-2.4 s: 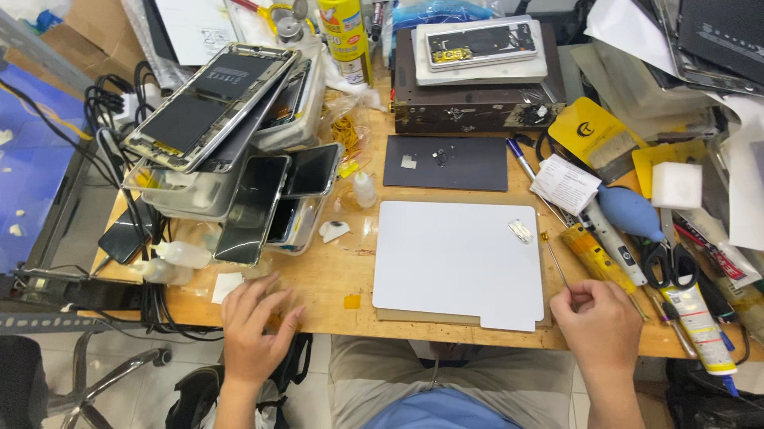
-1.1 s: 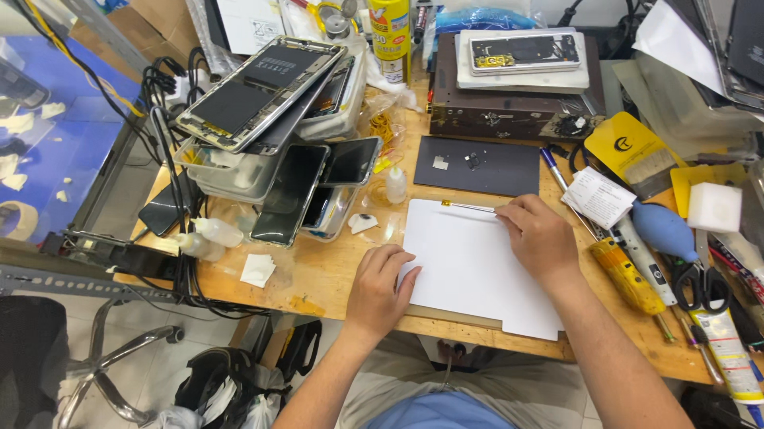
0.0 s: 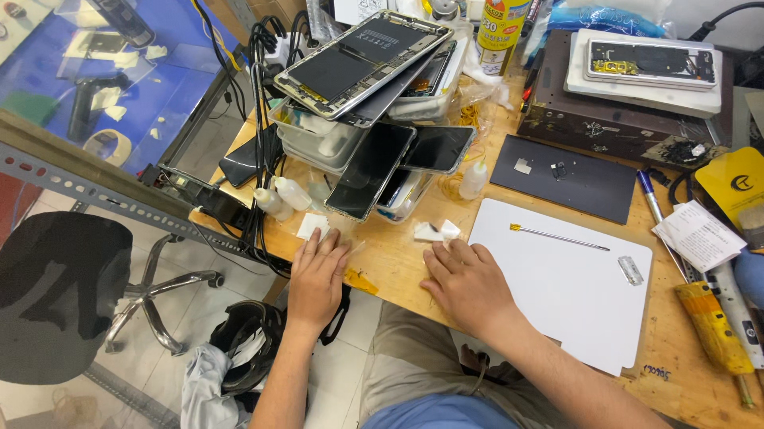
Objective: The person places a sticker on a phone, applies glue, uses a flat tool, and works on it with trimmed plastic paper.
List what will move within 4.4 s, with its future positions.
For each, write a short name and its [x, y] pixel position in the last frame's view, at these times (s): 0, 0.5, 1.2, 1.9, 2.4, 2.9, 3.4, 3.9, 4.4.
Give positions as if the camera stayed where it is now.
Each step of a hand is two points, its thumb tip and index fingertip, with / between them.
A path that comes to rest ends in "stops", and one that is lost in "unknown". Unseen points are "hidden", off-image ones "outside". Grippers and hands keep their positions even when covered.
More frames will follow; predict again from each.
small piece of clear plastic film: hidden hidden [420, 287] [458, 236] [513, 256] [565, 275] [596, 273] [579, 279] [581, 279]
crumpled white wipe: [436, 231] [424, 242] [437, 212] stops
printed white paper slip: [697, 237] [697, 237] [697, 237] [697, 237] [697, 237] [697, 237] [697, 237] [697, 237] [730, 215]
left hand: [344, 256]/[349, 242] [350, 248]/[354, 236] [423, 307]/[414, 275] [369, 272]/[376, 274] [512, 277]/[516, 275] [565, 269]/[565, 274] [604, 266]/[594, 253] [584, 264]/[575, 237] [583, 273]/[584, 245]
right hand: [421, 280]/[425, 255] [428, 263]/[431, 234] [418, 304]/[424, 279] [463, 239]/[459, 234] [624, 254]/[608, 226] [672, 286]/[650, 307] [605, 275]/[605, 273] [688, 262]/[691, 261] [738, 267]/outside

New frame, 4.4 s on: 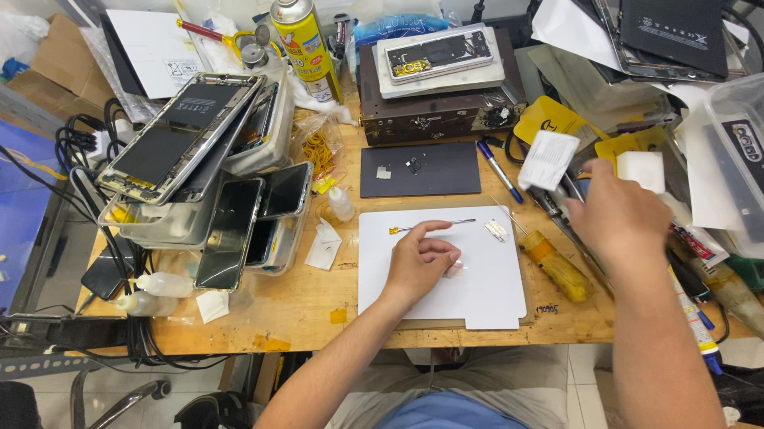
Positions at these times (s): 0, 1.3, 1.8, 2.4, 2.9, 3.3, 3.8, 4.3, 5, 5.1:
metal tweezers: [585, 238] [488, 235] [492, 234] [477, 277] [471, 282] [471, 283] [464, 266] [479, 277] [481, 218] [481, 216]
small piece of clear plastic film: [460, 260] [456, 261] [453, 261] [437, 262] [439, 260] [441, 259] [434, 261] [451, 229] [452, 233] [455, 234]
printed white paper slip: [548, 161] [546, 189] stops
left hand: [458, 254]/[452, 229] [446, 258]/[445, 236] [443, 253]/[443, 235] [437, 244]/[437, 242] [432, 249]/[426, 249] [432, 249]/[426, 248] [434, 244]/[436, 246] [441, 226]/[447, 229] [444, 241]/[454, 237] [447, 241]/[457, 239]
right hand: [567, 202]/[590, 174] [456, 250]/[458, 248] [465, 236]/[464, 243] [468, 259]/[459, 261] [459, 260]/[451, 269] [457, 259]/[450, 269] [463, 256]/[449, 260] [465, 244]/[459, 255] [502, 225]/[510, 232] [508, 223]/[509, 238]

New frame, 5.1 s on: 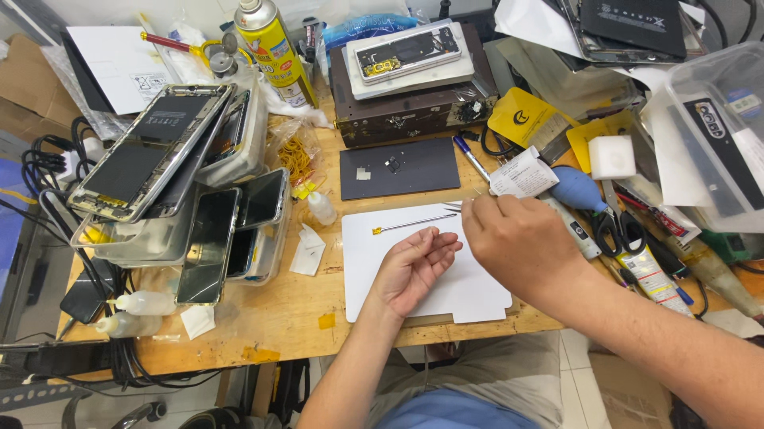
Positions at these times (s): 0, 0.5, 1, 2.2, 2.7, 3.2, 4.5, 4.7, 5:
metal tweezers: [457, 207] [443, 221] [440, 223] [443, 224] [440, 230] [456, 222] [453, 263] [505, 236] [532, 264]
right hand: [484, 212]/[486, 226] [471, 225]/[471, 238] [464, 226]/[466, 241] [459, 226]/[467, 244] [461, 234]/[465, 251] [467, 233]/[471, 234] [462, 250]/[445, 231] [486, 244]/[511, 229] [528, 273]/[543, 262]

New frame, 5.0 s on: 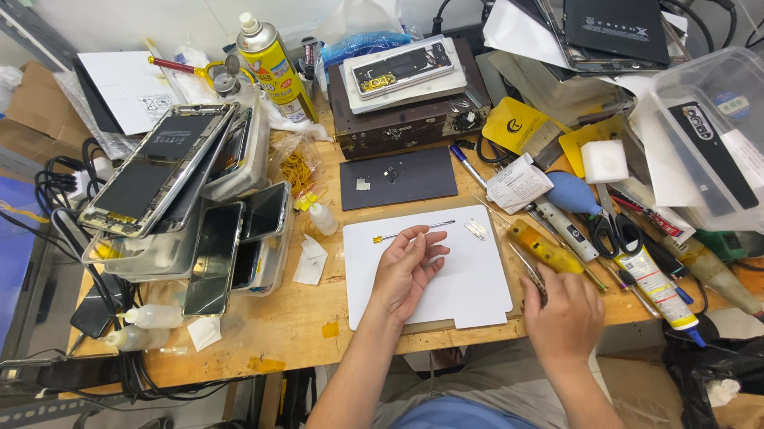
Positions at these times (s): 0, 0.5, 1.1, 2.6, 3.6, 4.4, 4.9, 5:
thin metal rod with yellow tape tip: [414, 231] [414, 231] [414, 231] [414, 228] [404, 209] stops
silver smartphone with open back: [402, 69] [402, 69] [402, 69] [402, 69] [410, 63] [436, 265] [418, 272] [417, 269]
small piece of clear plastic film: [423, 232] [448, 239] [440, 245] [451, 261] [459, 250] [496, 236] [487, 249] [488, 249]
left hand: [423, 237]/[427, 230] [442, 241]/[444, 235] [436, 240]/[439, 234] [388, 241]/[396, 227] [421, 86]/[409, 40] [435, 297]/[408, 243] [390, 315]/[385, 257] [400, 304]/[388, 239]
right hand: [527, 279]/[541, 267] [452, 268]/[458, 238] [459, 246]/[441, 234] [456, 268]/[448, 257] [465, 255]/[458, 246] [516, 235]/[509, 230] [496, 255]/[488, 242] [501, 256]/[491, 244]

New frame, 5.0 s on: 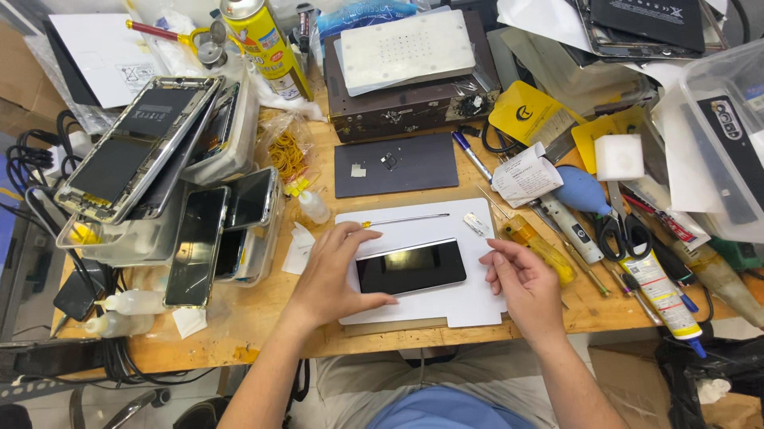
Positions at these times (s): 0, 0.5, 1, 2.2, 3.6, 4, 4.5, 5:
small piece of clear plastic film: [487, 247] [475, 252] [472, 253] [459, 251] [458, 245] stops
left hand: [391, 303]/[381, 234] [437, 287]/[449, 234] [437, 281]/[446, 250] [442, 280]/[445, 247] stops
right hand: [501, 255]/[491, 242] [481, 257]/[482, 240] [481, 254]/[478, 242] [467, 251]/[471, 240] [462, 247]/[469, 238] [461, 250]/[468, 239] [461, 251]/[468, 240] [455, 249]/[464, 241]

